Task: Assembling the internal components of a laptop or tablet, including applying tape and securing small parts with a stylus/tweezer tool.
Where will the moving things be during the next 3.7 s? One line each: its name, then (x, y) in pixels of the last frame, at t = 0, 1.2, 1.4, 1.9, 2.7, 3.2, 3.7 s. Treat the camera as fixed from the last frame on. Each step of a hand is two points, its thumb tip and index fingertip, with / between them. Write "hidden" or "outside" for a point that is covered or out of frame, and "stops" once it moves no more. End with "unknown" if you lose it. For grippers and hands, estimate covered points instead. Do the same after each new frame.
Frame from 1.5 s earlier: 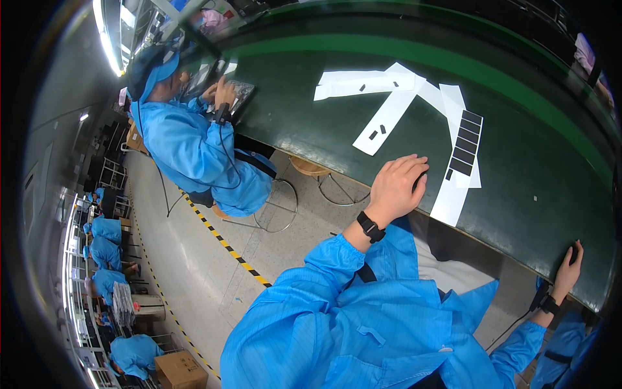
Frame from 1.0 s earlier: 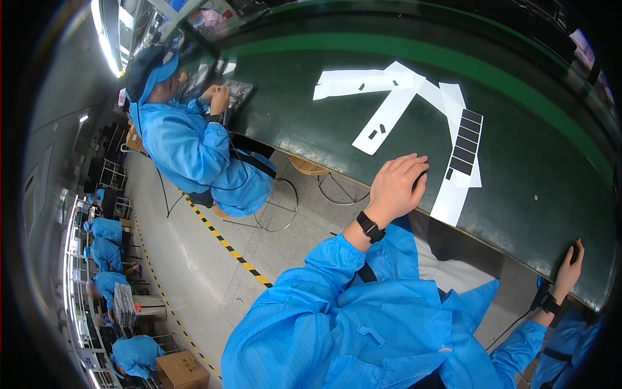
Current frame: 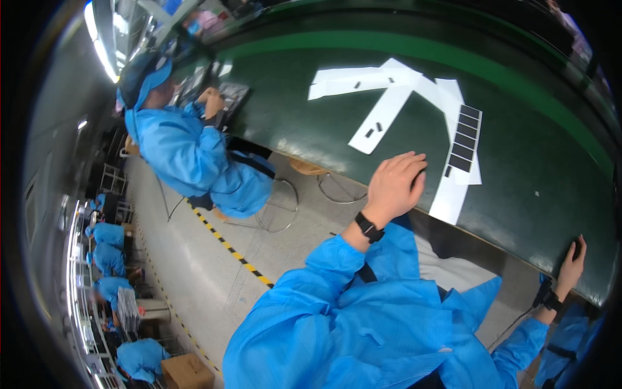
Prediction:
black tweezers: (576, 249) (570, 240) (569, 242) (570, 234) stops
right hand: (574, 243)/(580, 235) (566, 240)/(572, 234) (565, 241)/(571, 236) (568, 236)/(574, 230) (567, 242)/(575, 234) (567, 241)/(574, 234) (562, 240)/(573, 231)

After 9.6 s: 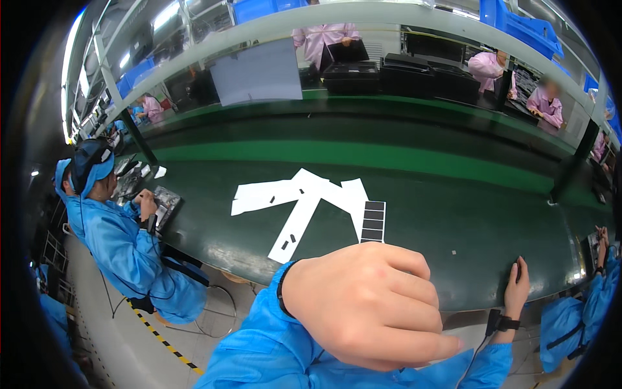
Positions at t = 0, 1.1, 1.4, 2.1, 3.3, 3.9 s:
left hand: (429, 340)/(444, 337) (431, 359)/(452, 342) (428, 357)/(453, 340) (422, 365)/(440, 350) (426, 366)/(446, 365) (412, 369)/(437, 371)

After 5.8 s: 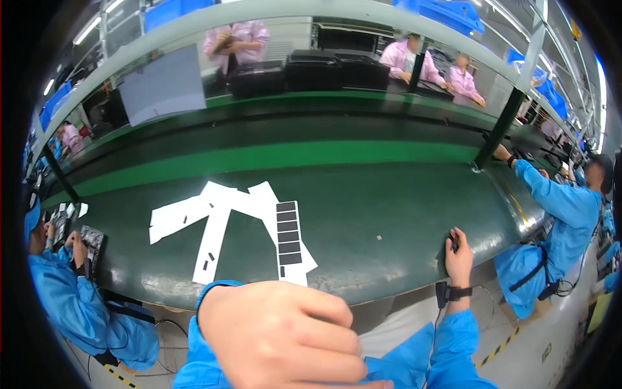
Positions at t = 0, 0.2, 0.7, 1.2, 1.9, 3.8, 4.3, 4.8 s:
left hand: (369, 387)/(383, 380) outside/(375, 377) outside/(378, 371) outside/(377, 370) outside/(368, 377) (261, 371)/(232, 361) (249, 358)/(250, 357) (328, 379)/(341, 373)

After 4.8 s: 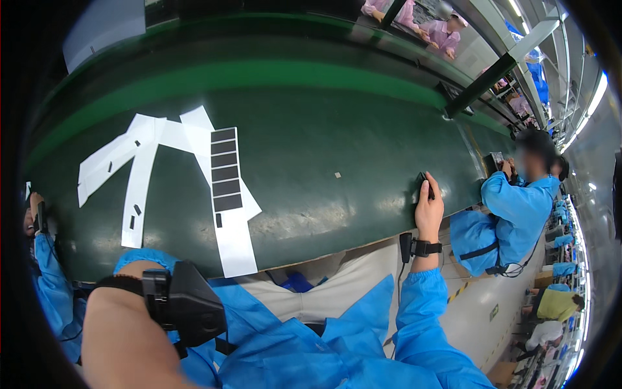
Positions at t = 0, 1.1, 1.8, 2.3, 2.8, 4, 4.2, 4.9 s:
black tweezers: (427, 187) (413, 182) (410, 181) (415, 183) (416, 185) (418, 190) (421, 189) hidden
left hand: outside outside outside outside outside outside/(342, 388) outside/(347, 384) outside/(345, 373)
right hand: (426, 183)/(427, 175) (409, 184)/(418, 174) (405, 183)/(416, 173) (412, 183)/(417, 173) (413, 187)/(416, 176) (415, 191)/(418, 182) (418, 190)/(421, 181) unknown

